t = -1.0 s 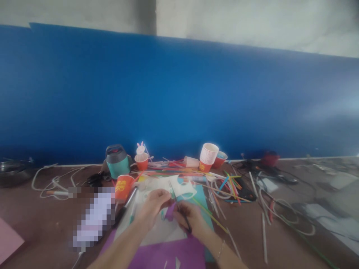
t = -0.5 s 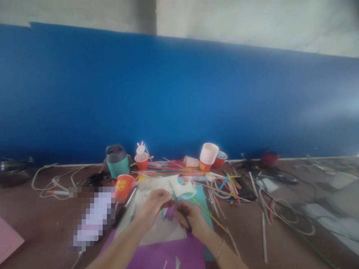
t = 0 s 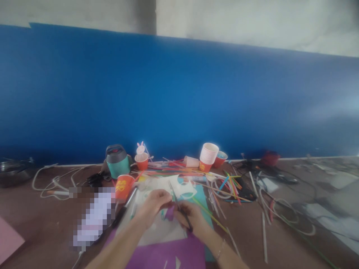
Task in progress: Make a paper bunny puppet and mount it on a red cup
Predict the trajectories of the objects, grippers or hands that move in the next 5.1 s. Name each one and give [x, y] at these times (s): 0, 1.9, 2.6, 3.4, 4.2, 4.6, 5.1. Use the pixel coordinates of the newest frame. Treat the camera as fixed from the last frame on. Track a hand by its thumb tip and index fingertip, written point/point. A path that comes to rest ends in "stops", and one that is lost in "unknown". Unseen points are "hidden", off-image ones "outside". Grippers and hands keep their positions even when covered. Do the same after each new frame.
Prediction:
small teal paper cutout: [171, 200] [169, 197] [169, 193] stops

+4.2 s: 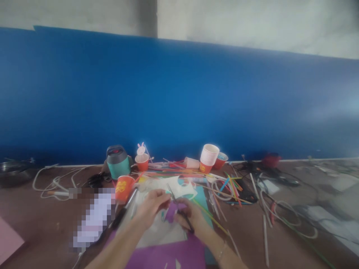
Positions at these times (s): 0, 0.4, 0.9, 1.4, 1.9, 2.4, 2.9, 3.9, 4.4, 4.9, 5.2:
black-handled scissors: [179, 210] [179, 210] [179, 210] [179, 211] [178, 212] [178, 213] [181, 215] [184, 207] [182, 218] stops
small teal paper cutout: [169, 194] [169, 194] [168, 193] [167, 193] [165, 194] [165, 198] [164, 202] [162, 208] [169, 204] [169, 200] [170, 198]
left hand: [173, 195]/[169, 201] [172, 196]/[168, 201] [170, 198]/[167, 204] [169, 199]/[165, 204] [169, 201]/[165, 205] [168, 204]/[163, 207] [168, 203]/[163, 206] [159, 211]/[161, 215] [166, 206]/[165, 213] [150, 198]/[146, 194] [151, 198]/[150, 193]
right hand: [172, 216]/[174, 206] [172, 215]/[173, 216] [171, 217]/[172, 219] [171, 223]/[172, 223] [172, 223]/[172, 225] [175, 226]/[175, 228] [176, 220]/[177, 219] [186, 214]/[185, 205] [171, 203]/[174, 210] [172, 191]/[172, 196] [172, 191]/[172, 195]

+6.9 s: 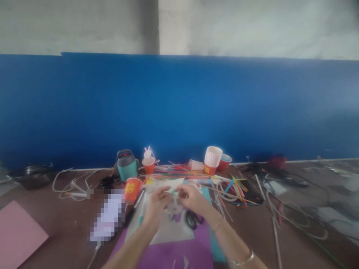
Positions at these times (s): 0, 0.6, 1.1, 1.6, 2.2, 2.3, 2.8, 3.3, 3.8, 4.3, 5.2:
white paper bunny head: [174, 205] [177, 207] [178, 205] [173, 197] [170, 194] [171, 194] [168, 195] [169, 196] [169, 195] [167, 193] [162, 196]
white and blue glue stick: hidden hidden hidden hidden hidden hidden hidden hidden [198, 172] [184, 183] [173, 199]
left hand: [173, 196]/[170, 188] [173, 198]/[169, 190] [177, 199]/[176, 204] [171, 194]/[168, 196] [167, 192]/[165, 195] [167, 191]/[165, 197] [165, 191]/[164, 197] [167, 191]/[166, 197] [168, 191]/[167, 193] [165, 189]/[165, 191] [156, 188]/[155, 201]
right hand: [178, 200]/[174, 193] [177, 193]/[178, 197] [179, 193]/[178, 196] [178, 203]/[175, 202] [180, 193]/[177, 198] [180, 189]/[180, 197] [190, 182]/[186, 184] [205, 180]/[200, 180] [199, 177]/[197, 171] [184, 187]/[181, 179] [178, 203]/[174, 198]

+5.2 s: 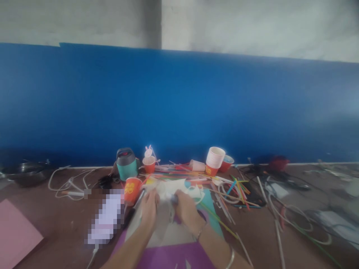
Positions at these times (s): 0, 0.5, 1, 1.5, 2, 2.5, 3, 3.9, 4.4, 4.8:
white and blue glue stick: [174, 200] [174, 199] [181, 192] [180, 195] [183, 188] [172, 195] [174, 195] [173, 201] [174, 194] [176, 191]
right hand: [178, 204]/[174, 199] [180, 204]/[175, 201] [186, 197]/[181, 194] [185, 201]/[178, 197] [175, 197]/[179, 195] [174, 197]/[176, 198] [177, 192]/[176, 202] [172, 199]/[175, 205] [172, 196]/[174, 196] [175, 193]/[176, 194]

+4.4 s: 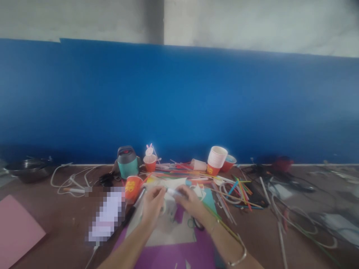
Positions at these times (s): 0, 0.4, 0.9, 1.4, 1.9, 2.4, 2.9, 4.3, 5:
white and blue glue stick: [175, 193] [177, 190] [176, 192] [176, 194] [186, 188] [184, 188] [184, 187] [178, 192] [179, 193]
left hand: [166, 187]/[167, 191] [164, 188]/[165, 190] [165, 191]/[167, 191] [165, 190]/[167, 191] [169, 188]/[169, 192] [169, 188]/[168, 194] [172, 190]/[171, 197] [169, 191]/[172, 190] [170, 196]/[174, 188]
right hand: [173, 195]/[175, 195] [176, 192]/[177, 193] [175, 192]/[176, 197] [174, 197]/[175, 197] [179, 190]/[180, 190] [175, 192]/[181, 194] [174, 193]/[181, 195] [176, 195]/[176, 194] [176, 194]/[178, 196]

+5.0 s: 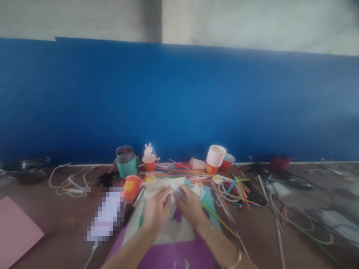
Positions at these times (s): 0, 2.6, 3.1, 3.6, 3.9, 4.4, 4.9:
white and blue glue stick: [178, 192] [174, 196] [185, 188] [181, 193] [186, 185] [183, 185] [186, 183]
left hand: [169, 195]/[173, 187] [166, 189]/[167, 193] unknown

